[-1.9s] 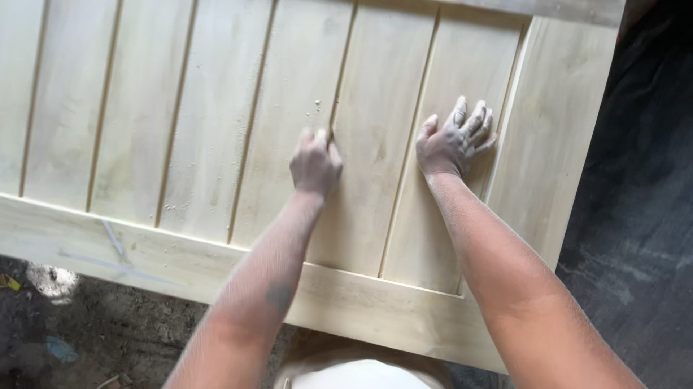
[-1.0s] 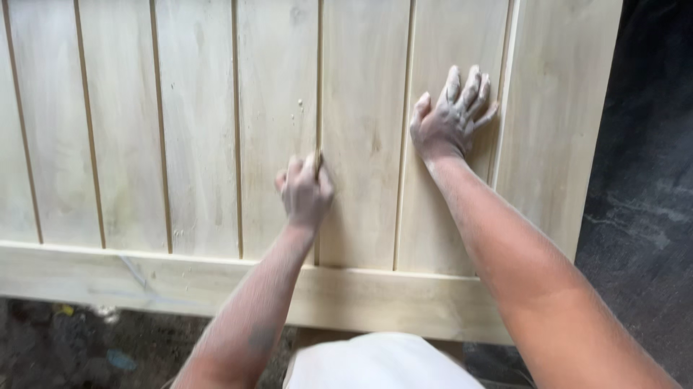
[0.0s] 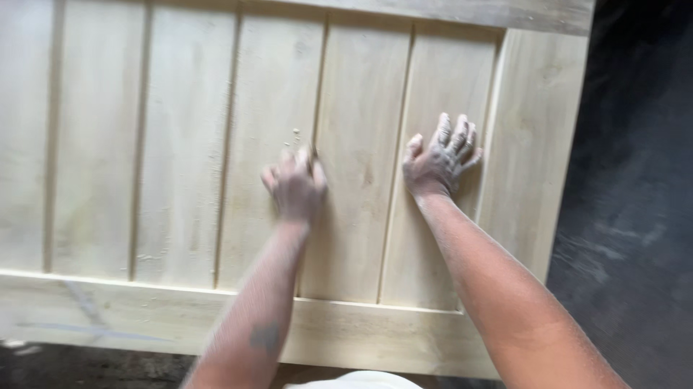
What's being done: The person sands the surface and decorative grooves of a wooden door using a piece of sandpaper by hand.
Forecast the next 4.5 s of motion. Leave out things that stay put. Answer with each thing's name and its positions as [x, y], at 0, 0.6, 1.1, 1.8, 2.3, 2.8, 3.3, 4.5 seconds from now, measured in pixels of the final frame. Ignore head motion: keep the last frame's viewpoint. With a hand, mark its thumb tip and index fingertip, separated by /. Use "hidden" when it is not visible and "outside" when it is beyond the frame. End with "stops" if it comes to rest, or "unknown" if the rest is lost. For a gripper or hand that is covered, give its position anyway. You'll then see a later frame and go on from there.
folded brown sandpaper: [314, 158] [307, 210] [322, 89] [326, 102] [310, 220] [306, 229] [326, 16] [321, 73]
left hand: [314, 164]/[312, 152] [311, 210]/[308, 196] [321, 104]/[324, 98] [326, 116]/[327, 110] [313, 225]/[310, 205] [307, 234]/[304, 218] [331, 30]/[327, 25] [319, 109]/[318, 98]

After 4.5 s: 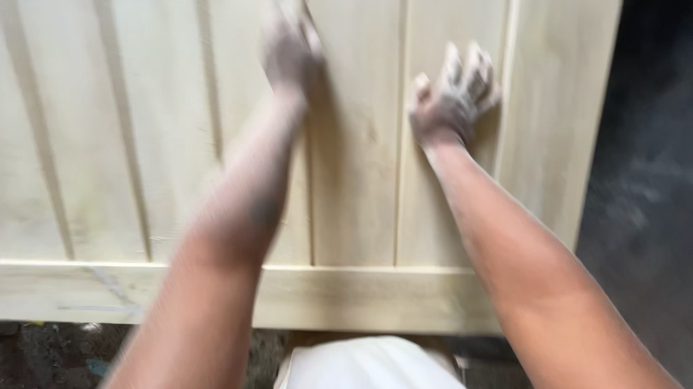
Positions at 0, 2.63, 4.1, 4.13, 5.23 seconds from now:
folded brown sandpaper: [305, 13] hidden [421, 85] [422, 75] [429, 63]
left hand: [308, 57]/[307, 44] [313, 57]/[312, 33] [230, 169]/[196, 142] [230, 171]/[196, 144] [238, 169]/[206, 143]
right hand: [423, 80]/[458, 44] [426, 72]/[461, 35] [415, 95]/[429, 90] [414, 83]/[429, 76] [421, 69]/[434, 65]

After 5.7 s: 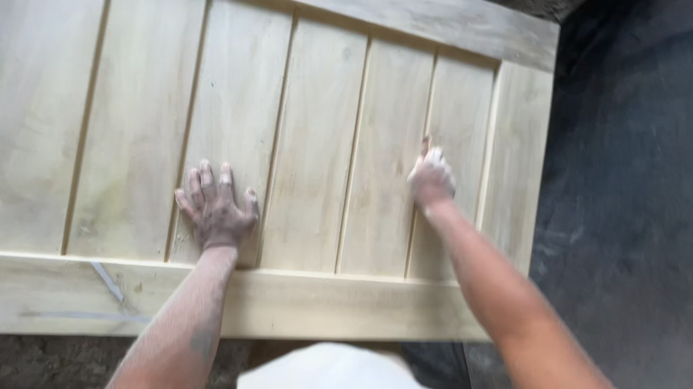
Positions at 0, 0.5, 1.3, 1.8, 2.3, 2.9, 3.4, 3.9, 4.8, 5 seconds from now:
folded brown sandpaper: [424, 148] [429, 122] [418, 196] [432, 94] [428, 147] [420, 193] [436, 74] [415, 230] [416, 206] [455, 225]
right hand: [418, 156]/[431, 142] [423, 127]/[438, 124] [411, 202]/[424, 203] [426, 99]/[441, 97] [421, 156]/[433, 156] [413, 203]/[424, 172] [427, 75]/[439, 75] [406, 238]/[416, 215] [409, 217]/[417, 203] [448, 233]/[453, 247]

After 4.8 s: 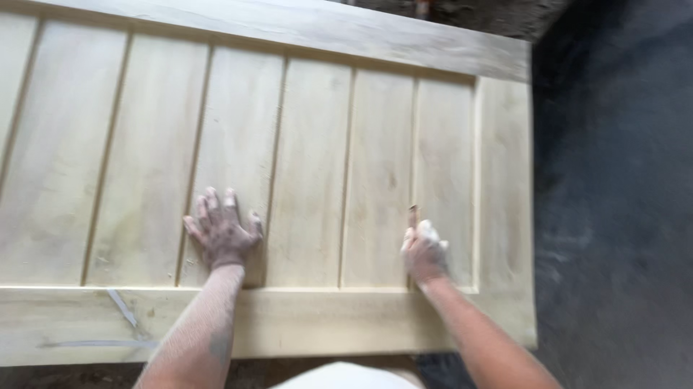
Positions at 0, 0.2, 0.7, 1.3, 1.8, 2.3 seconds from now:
folded brown sandpaper: [413, 217] [451, 232] [475, 199] [471, 131] [475, 196] [473, 118]
left hand: [256, 212]/[230, 185] [257, 211]/[231, 184] [251, 215]/[226, 189] [242, 221]/[218, 196] [245, 221]/[221, 196] [241, 222]/[220, 202]
right hand: [407, 228]/[414, 214] [445, 240]/[453, 253] [470, 205]/[486, 189] [468, 140]/[480, 130] [472, 211]/[485, 190] [470, 125]/[484, 107]

